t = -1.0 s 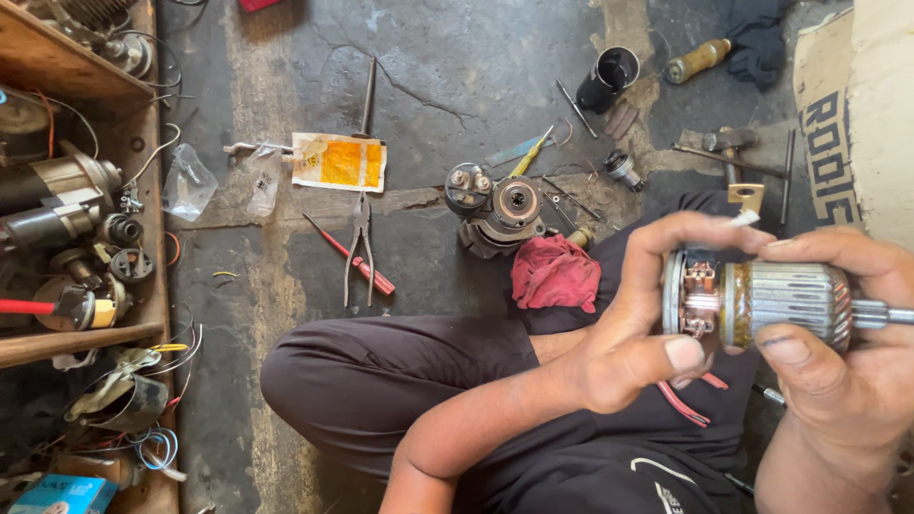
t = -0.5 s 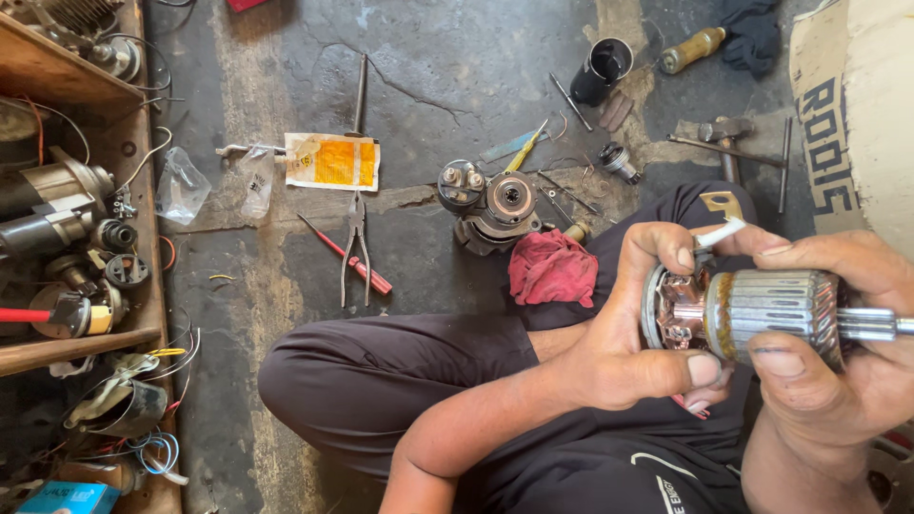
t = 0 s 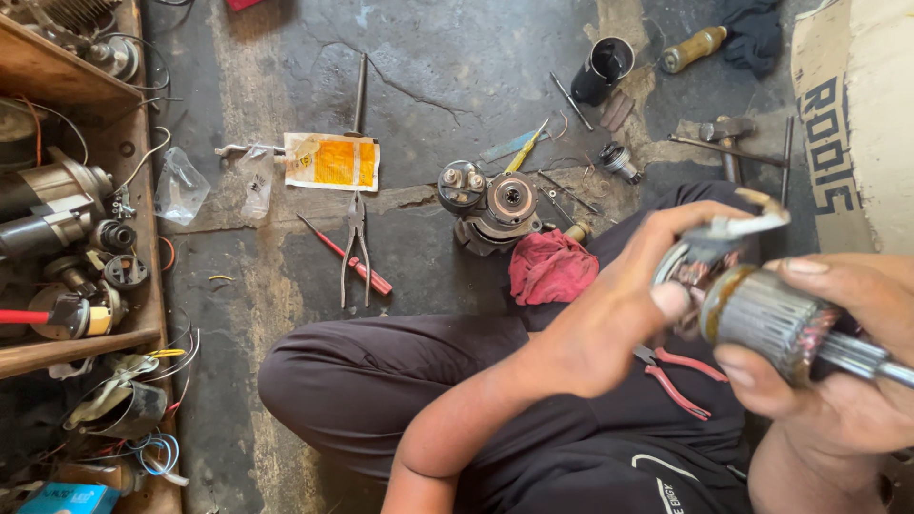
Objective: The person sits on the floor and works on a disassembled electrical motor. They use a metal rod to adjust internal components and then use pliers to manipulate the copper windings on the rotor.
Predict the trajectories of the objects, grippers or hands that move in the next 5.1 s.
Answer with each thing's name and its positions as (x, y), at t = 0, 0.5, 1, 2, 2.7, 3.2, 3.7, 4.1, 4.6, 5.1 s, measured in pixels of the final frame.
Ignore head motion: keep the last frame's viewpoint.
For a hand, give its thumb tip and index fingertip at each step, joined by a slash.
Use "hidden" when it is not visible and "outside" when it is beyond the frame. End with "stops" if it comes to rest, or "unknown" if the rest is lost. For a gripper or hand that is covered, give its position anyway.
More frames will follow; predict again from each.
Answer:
motor rotor with copper windings and brush holder: (757, 314) (719, 311) (726, 305) (723, 298) (623, 234) (588, 221) (580, 211) (588, 217) (572, 219) (556, 208)
pink-handled needle-nose pliers: (668, 371) (668, 371) (668, 371) (668, 371) (658, 369) (746, 336) (636, 318) (638, 307) (635, 296) (628, 308)
left hand: (680, 300)/(710, 232) (653, 294)/(714, 234) (657, 290)/(721, 228) (642, 250)/(705, 224) (572, 205)/(613, 219) (520, 190)/(568, 202) (513, 206)/(553, 198) (530, 222)/(559, 205) (508, 219)/(543, 208) (480, 212)/(528, 198)
right hand: (726, 336)/(804, 271) (687, 324)/(757, 274) (694, 336)/(762, 261) (714, 333)/(774, 235) (668, 417)/(662, 365) (791, 379)/(759, 353) (678, 313)/(671, 277) (674, 320)/(675, 282) (677, 321)/(691, 316) (636, 328)/(644, 312)

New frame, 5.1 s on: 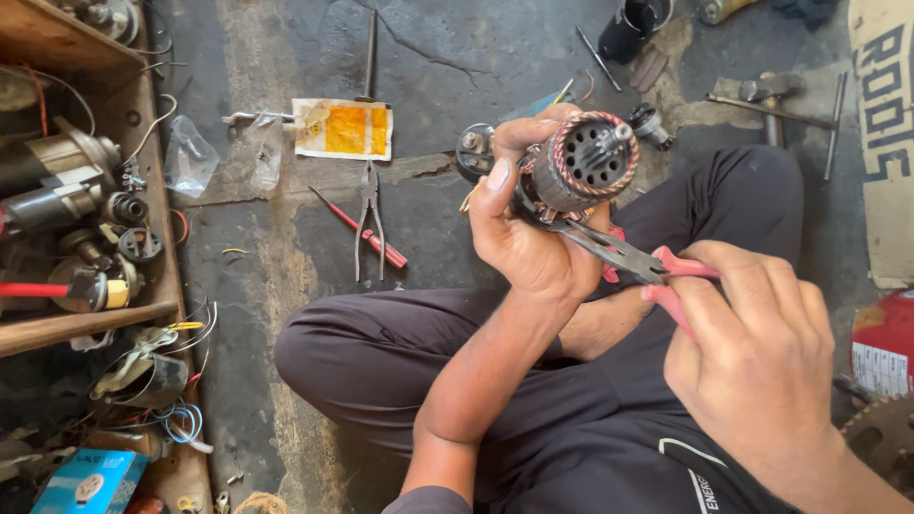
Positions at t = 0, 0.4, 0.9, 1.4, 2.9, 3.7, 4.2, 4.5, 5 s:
motor rotor with copper windings and brush holder: (578, 167) (582, 164) (584, 162) (582, 159) (578, 155) (579, 149) (579, 148) (570, 147) (580, 149)
pink-handled needle-nose pliers: (661, 273) (665, 257) (668, 244) (657, 248) (644, 254) (647, 258) (634, 262) (639, 262) (644, 259)
left hand: (495, 173)/(548, 157) (508, 171)/(549, 155) (505, 162)/(548, 144) (504, 158)/(549, 139) (500, 153)/(542, 140) (504, 148)/(551, 127) (504, 142)/(552, 130) (493, 141)/(550, 117) (505, 152)/(546, 142)
right hand: (664, 296)/(673, 280) (687, 285)/(685, 245) (695, 259)/(684, 229) (671, 260)/(680, 247) (645, 262)/(652, 252) (658, 271)/(645, 263) (642, 279)/(631, 278) (644, 287)/(629, 287) (657, 284)/(641, 268)

